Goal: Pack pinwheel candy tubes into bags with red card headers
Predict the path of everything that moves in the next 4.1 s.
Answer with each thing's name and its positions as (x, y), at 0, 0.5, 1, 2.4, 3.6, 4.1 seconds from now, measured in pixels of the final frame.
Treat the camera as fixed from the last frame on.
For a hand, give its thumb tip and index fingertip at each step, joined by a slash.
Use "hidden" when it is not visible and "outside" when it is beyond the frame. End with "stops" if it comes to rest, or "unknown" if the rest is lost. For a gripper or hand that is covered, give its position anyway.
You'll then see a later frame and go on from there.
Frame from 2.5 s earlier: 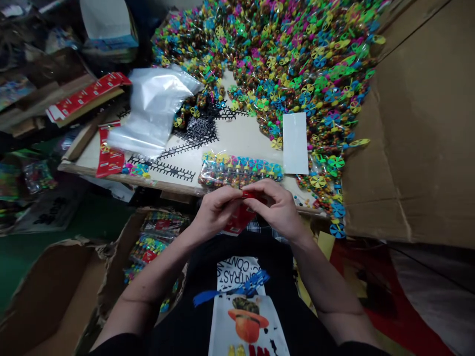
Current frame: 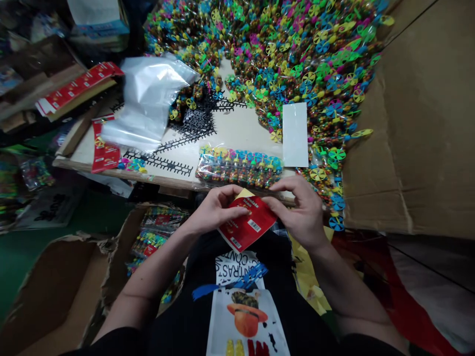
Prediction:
red label sticker: (237, 232) (237, 233) (238, 232) (280, 217) (227, 162) (174, 129)
yellow backing strip with red labels: (251, 211) (252, 211) (255, 210) (309, 202) (261, 128) (203, 85)
left hand: (251, 212)/(247, 201) (256, 217)/(254, 201) (257, 226)/(254, 201) (278, 218)/(275, 222) (230, 168)/(230, 172) (180, 133)/(182, 142)
right hand: (267, 197)/(271, 196) (260, 190)/(262, 197) (273, 193)/(274, 199) (365, 197)/(355, 200) (312, 99)/(305, 106) (243, 60)/(244, 63)

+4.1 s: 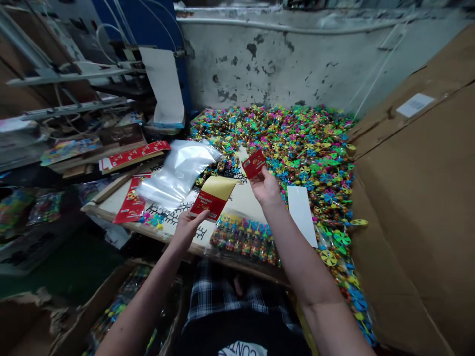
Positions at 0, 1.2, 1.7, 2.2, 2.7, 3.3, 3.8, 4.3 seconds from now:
red label sticker: (208, 206) (179, 193) (174, 195) (165, 208) (149, 233) (174, 220) (226, 222) (251, 231)
yellow backing strip with red labels: (234, 178) (184, 214) (186, 212) (178, 186) (191, 182) (196, 190) stops
left hand: (213, 211)/(210, 215) (182, 196)/(181, 196) (181, 198)/(177, 199) (168, 208)/(167, 207) (153, 233)/(154, 232) (177, 222)/(177, 221) (226, 225)/(227, 230) (246, 224)/(241, 228)
right hand: (261, 164)/(262, 167) (202, 190)/(201, 186) (191, 193)/(188, 195) (178, 176)/(175, 178) (192, 200)/(187, 193) (187, 177)/(185, 177) (234, 224)/(237, 227) (257, 230)/(262, 235)

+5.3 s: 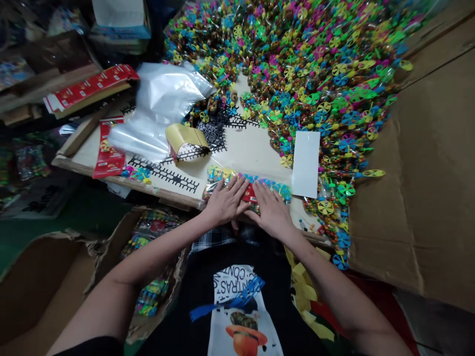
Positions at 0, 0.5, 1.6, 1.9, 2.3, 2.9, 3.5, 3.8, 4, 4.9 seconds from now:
red label sticker: (250, 194) (250, 190) (188, 229) (142, 256) (122, 300) (128, 294) (128, 294) (128, 294) hidden hidden
yellow backing strip with red labels: (186, 140) (186, 140) (186, 140) (186, 140) (186, 140) (186, 140) (186, 140) (186, 140) (191, 139) (144, 136)
clear bag of pinwheel candy tubes: (249, 193) (254, 193) (187, 225) (134, 261) (108, 313) (107, 306) (93, 310) (93, 310) (93, 310) hidden
left hand: (249, 200)/(250, 181) (211, 231)/(205, 212) (170, 261)/(181, 246) (133, 272)/(148, 264) (112, 309)/(112, 309) (135, 301)/(130, 305) (158, 243)/(144, 241) (171, 187)/(149, 174) (188, 152)/(184, 137) (164, 124)/(150, 118)
right hand: (247, 206)/(252, 183) (273, 207)/(280, 202) (200, 252)/(213, 220) (156, 303)/(159, 272) (170, 292)/(169, 272) (166, 294)/(166, 280) (172, 267)/(167, 258) (189, 224)/(194, 216) (202, 211)/(206, 208) (283, 150)/(280, 155)

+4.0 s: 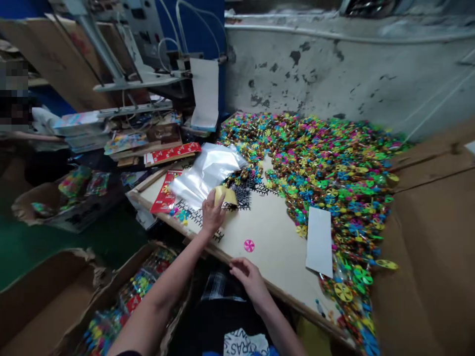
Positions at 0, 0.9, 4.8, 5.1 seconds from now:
yellow backing strip with red labels: (225, 197) (193, 185) hidden hidden
bunch of pinwheel candy tubes: hidden (308, 145) (287, 174) (289, 181)
left hand: (223, 208)/(223, 197) (210, 183)/(201, 177) (288, 159)/(285, 158) (282, 159)/(281, 152)
right hand: (230, 266)/(230, 263) (300, 227)/(297, 228) (298, 160)/(300, 164) (316, 166)/(311, 166)

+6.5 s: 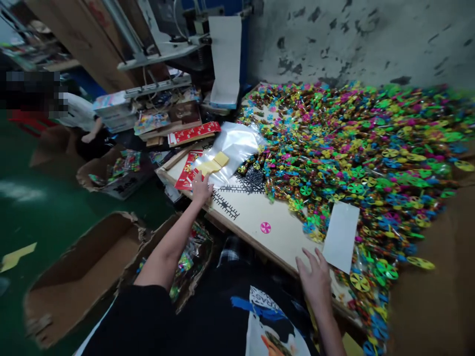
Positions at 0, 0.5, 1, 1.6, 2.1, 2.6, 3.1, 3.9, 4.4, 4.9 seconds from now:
yellow backing strip with red labels: (208, 167) (197, 163) (186, 164) stops
black plastic clip rack: (224, 205) (224, 205) (221, 202) (234, 209) (226, 203) (246, 222) (274, 233) (261, 224) (268, 232) (275, 243)
green pinwheel candy tube: hidden hidden hidden hidden hidden hidden (311, 228) (284, 217) (279, 211) (284, 223)
left hand: (212, 185)/(209, 175) (190, 162)/(193, 159) (194, 173)/(192, 167) (205, 191)/(202, 183) unknown
right hand: (299, 257)/(301, 250) (279, 240)/(278, 233) (228, 213)/(229, 205) (250, 216)/(252, 220) (243, 213)/(246, 215) (267, 241)/(268, 241) (303, 229)/(301, 224) (290, 221)/(288, 213) (279, 218)/(280, 215) (284, 225)/(282, 223)

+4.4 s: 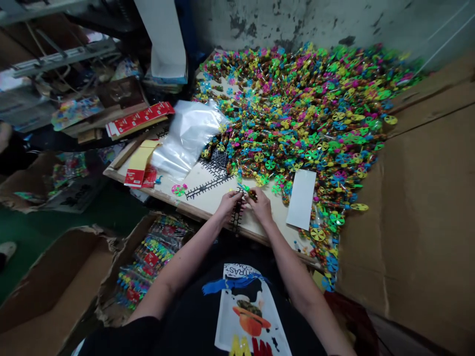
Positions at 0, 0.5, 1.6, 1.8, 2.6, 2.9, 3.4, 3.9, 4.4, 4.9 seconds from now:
black plastic clip rack: (237, 212) (246, 220) (256, 218) (254, 217) stops
green pinwheel candy tube: (246, 189) (253, 200) (267, 202) (265, 201) (264, 201) (263, 201) stops
blue pinwheel candy tube: (230, 196) (230, 196) (230, 196) (230, 196) (230, 196) (230, 196) (230, 196) (230, 196) (230, 196) (241, 196)
yellow pinwheel candy tube: hidden hidden hidden hidden hidden hidden hidden hidden (257, 178) (276, 206)
left hand: (247, 191)/(242, 196) (253, 199)/(250, 204) (251, 204)/(251, 197) (253, 206)/(255, 198) (251, 205)/(251, 197) (252, 205)/(251, 196) (251, 206)/(255, 200) (239, 192)/(250, 184) (237, 169)/(244, 171) (246, 201)/(245, 198)
right hand: (247, 196)/(247, 193) (252, 201)/(250, 200) (263, 205)/(265, 199) (260, 205)/(261, 200) (260, 204)/(259, 199) (260, 203)/(259, 199) (260, 206)/(256, 195) (259, 177)/(253, 174) (255, 174)/(251, 176) (269, 209)/(269, 207)

